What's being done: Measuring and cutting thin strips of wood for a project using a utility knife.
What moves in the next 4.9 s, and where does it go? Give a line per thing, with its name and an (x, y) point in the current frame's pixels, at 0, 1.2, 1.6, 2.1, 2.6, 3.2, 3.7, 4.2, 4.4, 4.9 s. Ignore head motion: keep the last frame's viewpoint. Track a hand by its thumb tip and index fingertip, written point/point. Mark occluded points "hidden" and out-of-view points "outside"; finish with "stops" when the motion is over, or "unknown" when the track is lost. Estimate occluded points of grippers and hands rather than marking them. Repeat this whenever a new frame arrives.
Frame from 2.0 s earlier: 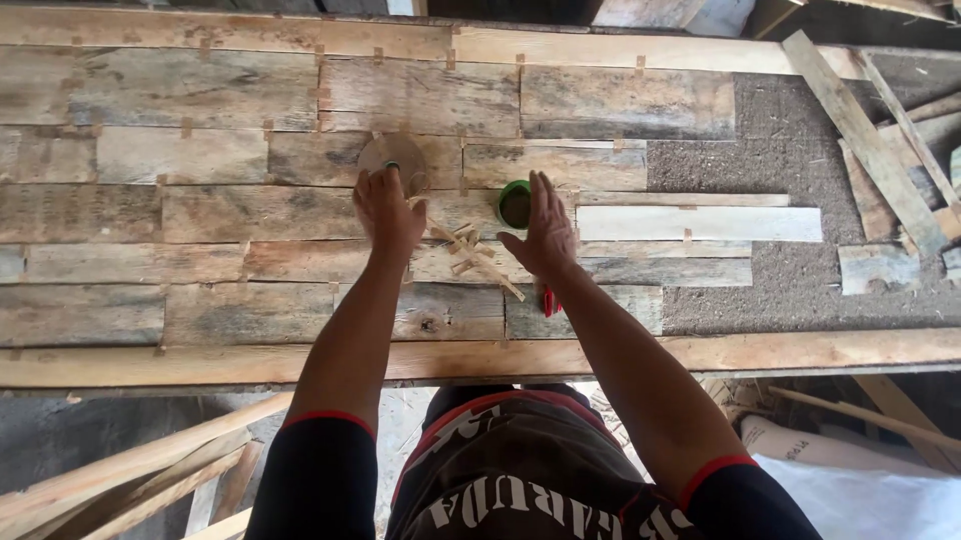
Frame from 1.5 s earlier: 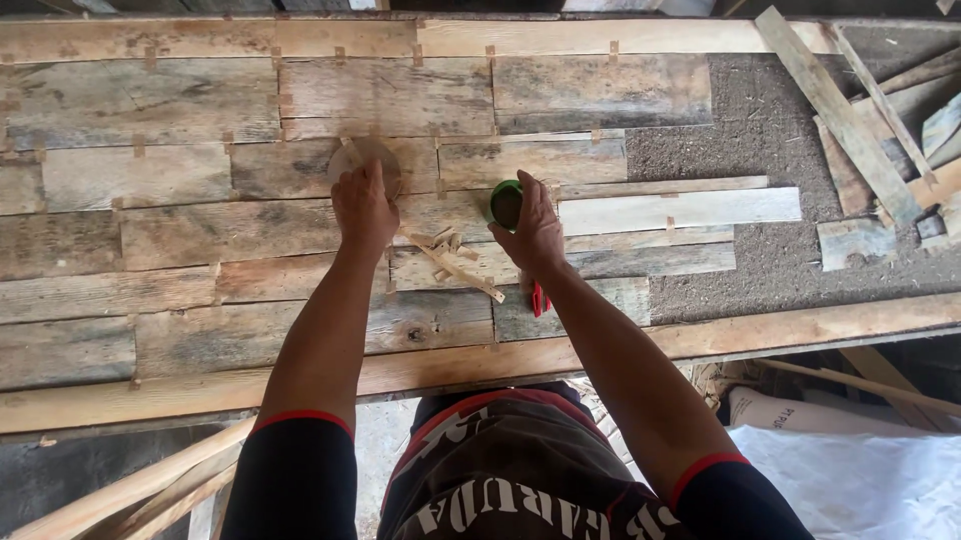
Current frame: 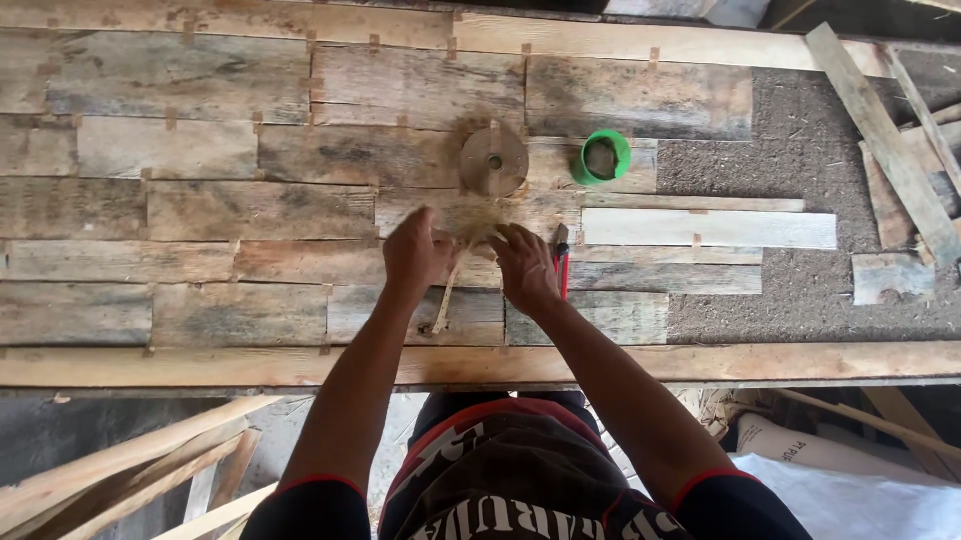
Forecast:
crumpled brown tape scraps: (471, 237) (476, 258) (473, 258) (472, 258) (482, 258) (561, 249) (627, 230) stops
left hand: (442, 236)/(434, 218) (464, 277)/(453, 258) (460, 274)/(455, 239) (459, 259)/(458, 246) (475, 261)/(468, 261) (471, 256)/(472, 253) (439, 250)/(442, 233) (444, 247)/(444, 244) (449, 253)/(444, 247) (453, 246)/(447, 246)
right hand: (498, 257)/(489, 238) (500, 274)/(503, 243) (488, 263)/(492, 251) (487, 267)/(491, 259) (493, 262)/(494, 257) (567, 243)/(566, 239) (632, 230)/(647, 214) (493, 260)/(488, 243) stops

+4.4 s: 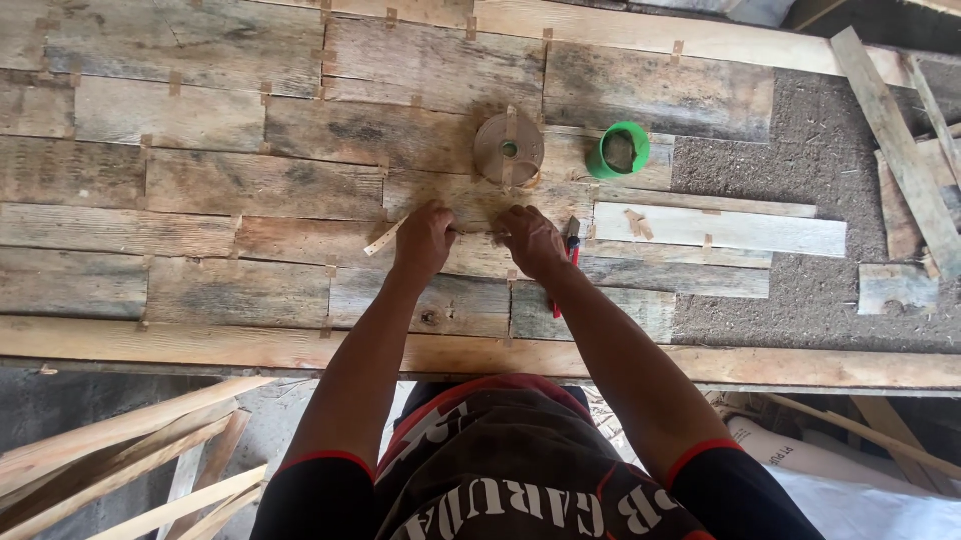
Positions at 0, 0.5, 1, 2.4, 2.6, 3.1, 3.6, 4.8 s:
left hand: (457, 234)/(451, 228) (460, 227)/(455, 227) (462, 233)/(438, 214) (455, 256)/(455, 248) (452, 269)/(446, 257) (449, 287)/(434, 270) (522, 273)/(513, 246) (591, 341)/(591, 320)
right hand: (501, 240)/(498, 226) (499, 241)/(499, 227) (497, 245)/(506, 230) (486, 227)/(490, 216) (480, 223)/(484, 217) (482, 228)/(484, 223) (531, 260)/(532, 262) (637, 284)/(638, 259)

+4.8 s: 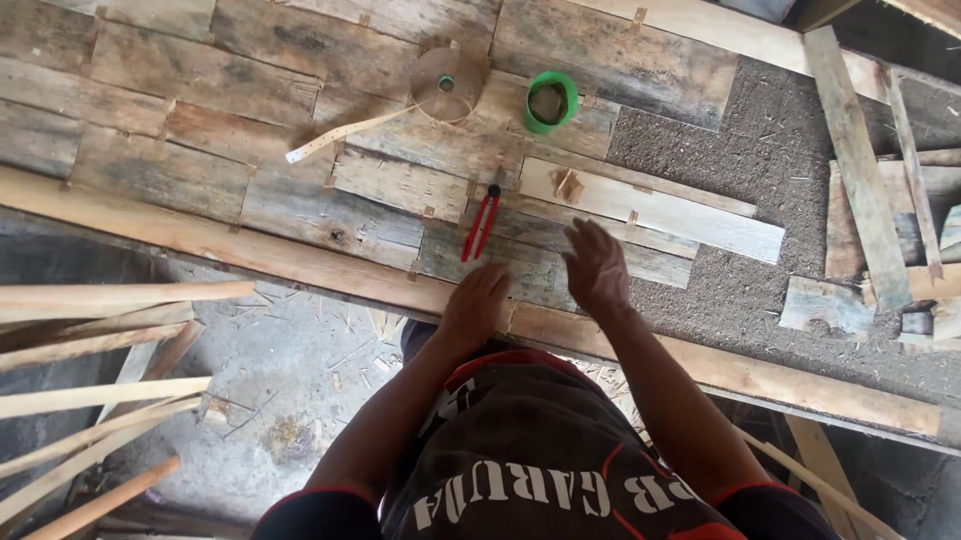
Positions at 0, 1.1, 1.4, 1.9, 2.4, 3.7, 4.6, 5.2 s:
long grey-beige veneer strip: (856, 168) (856, 168) (856, 168) (856, 168) (856, 168) (856, 168) outside outside
left hand: (502, 298)/(508, 278) (506, 293)/(516, 251) (509, 294)/(514, 253) (503, 287)/(513, 253) (499, 286)/(513, 256) (539, 295)/(509, 253) (546, 311)/(520, 261) (547, 310)/(518, 261)
right hand: (564, 254)/(570, 228) (549, 305)/(573, 264) (538, 327)/(560, 292) (532, 329)/(556, 297) (532, 332)/(557, 298) (833, 291)/(891, 272) (880, 325)/(936, 318) (900, 350)/(939, 372)

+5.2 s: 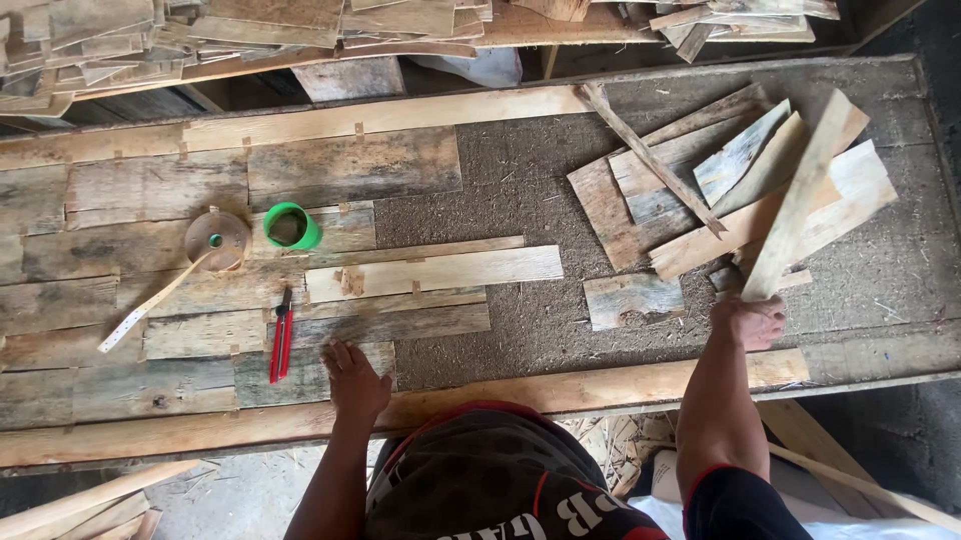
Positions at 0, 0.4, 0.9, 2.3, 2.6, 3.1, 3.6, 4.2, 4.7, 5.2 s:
long grey-beige veneer strip: (797, 195) (764, 204) stops
thin narrow veneer strip: (653, 160) (653, 160) (640, 142) (626, 154) (634, 144) (744, 160) (886, 261) (753, 310) (746, 310) (758, 305)
wide dark-streaked veneer piece: (679, 168) (679, 168) (679, 168) (680, 168) (689, 169) (722, 173) (739, 202) (678, 219) (663, 202) (653, 223)
left hand: (390, 375)/(345, 342) (391, 376)/(346, 342) (390, 376)/(343, 341) (386, 371)/(339, 338) (384, 372)/(339, 337) (381, 370)/(338, 336) (382, 368)/(339, 333) (382, 364)/(341, 331) stops
right hand: (731, 292)/(773, 300) (682, 233)/(691, 218) (676, 222)/(662, 191) (631, 224)/(655, 208) (651, 228)/(660, 227) (699, 259)/(695, 262) (746, 302)/(742, 298) (720, 321)/(721, 318) (683, 315)/(676, 301) (666, 311)/(656, 328)

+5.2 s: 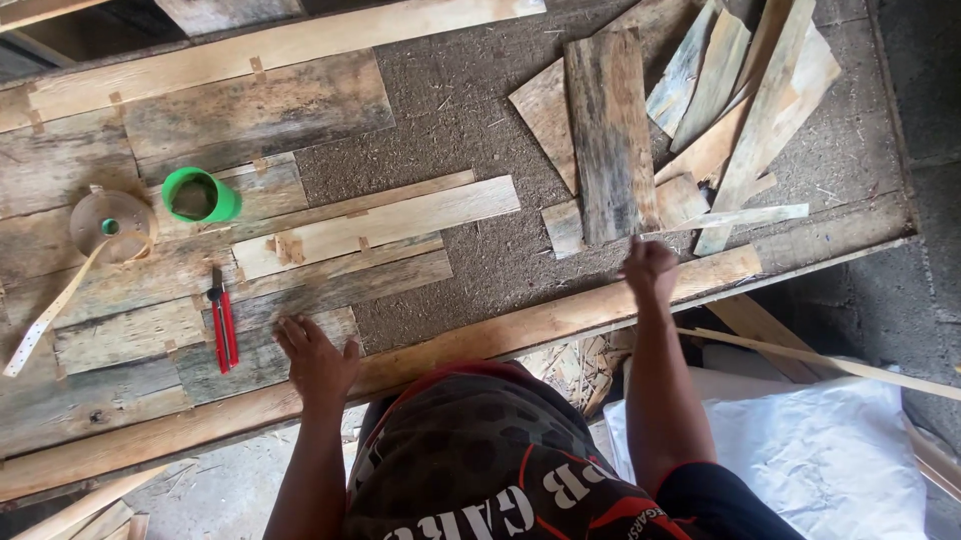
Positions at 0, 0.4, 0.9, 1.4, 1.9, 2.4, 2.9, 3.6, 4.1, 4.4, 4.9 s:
red utility knife: (222, 322) (222, 322) (222, 322) (222, 322) (222, 322) (222, 322) (222, 322) (222, 322) (228, 345) (271, 370) (381, 321)
long grey-beige veneer strip: (757, 123) (780, 106) (768, 108) (792, 193) (553, 178) (318, 321) (344, 259) (438, 245) (504, 220) (512, 196) (499, 199)
thin narrow veneer strip: (725, 219) (710, 268) stops
left hand: (354, 338)/(296, 316) (361, 342)/(302, 318) (367, 346)/(309, 321) (362, 352)/(301, 323) (336, 349)/(294, 331) (273, 371)/(294, 349) (304, 369)/(315, 354) (240, 363)/(203, 350) (241, 378)/(197, 377) (292, 386)/(268, 396) (408, 341)/(384, 334)
right hand: (638, 239)/(630, 258) (716, 229)/(712, 195) (706, 211)/(754, 202) (751, 213)/(795, 215) (678, 226)/(690, 188) (489, 187)/(478, 165) (398, 240)/(405, 220) (460, 242)/(466, 222) (521, 218)/(521, 198) (527, 197)/(526, 176) (529, 169)/(530, 121)

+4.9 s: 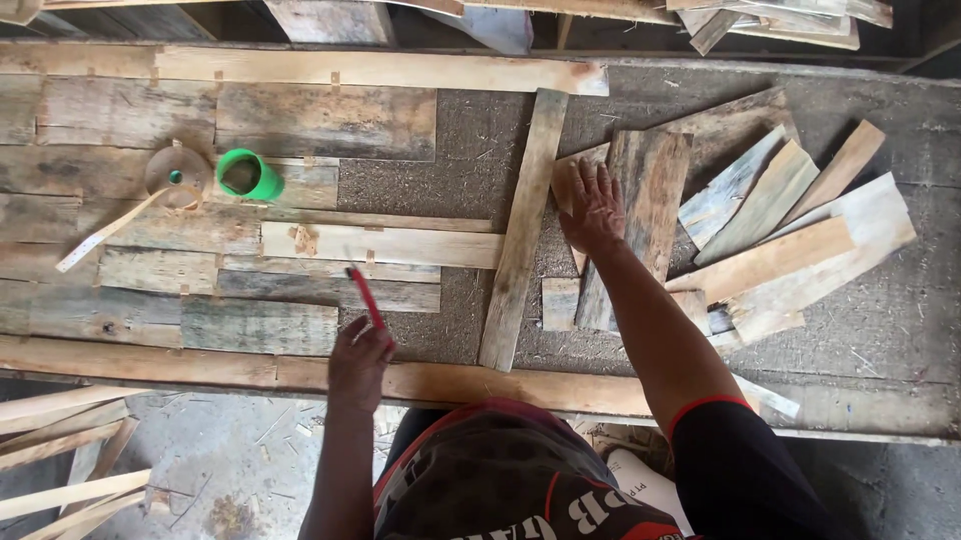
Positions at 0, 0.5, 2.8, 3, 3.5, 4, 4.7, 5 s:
red utility knife: (369, 305) (480, 252) (554, 229) (553, 230) (545, 215) (548, 210) (557, 191) (566, 196)
long grey-beige veneer strip: (524, 229) (524, 229) (524, 229) (524, 229) (532, 231) (539, 236) (552, 215) (560, 218)
left hand: (381, 333)/(365, 318) (488, 287)/(475, 263) (557, 300)/(559, 330) (467, 294)/(469, 311) (377, 466)/(363, 486) unknown
right hand: (560, 208)/(576, 162) (577, 213)/(599, 180) (529, 243)/(549, 240) (531, 242)/(552, 238) (509, 239)/(555, 225) (519, 240)/(557, 226) (530, 207)/(571, 168) (540, 207)/(579, 168)

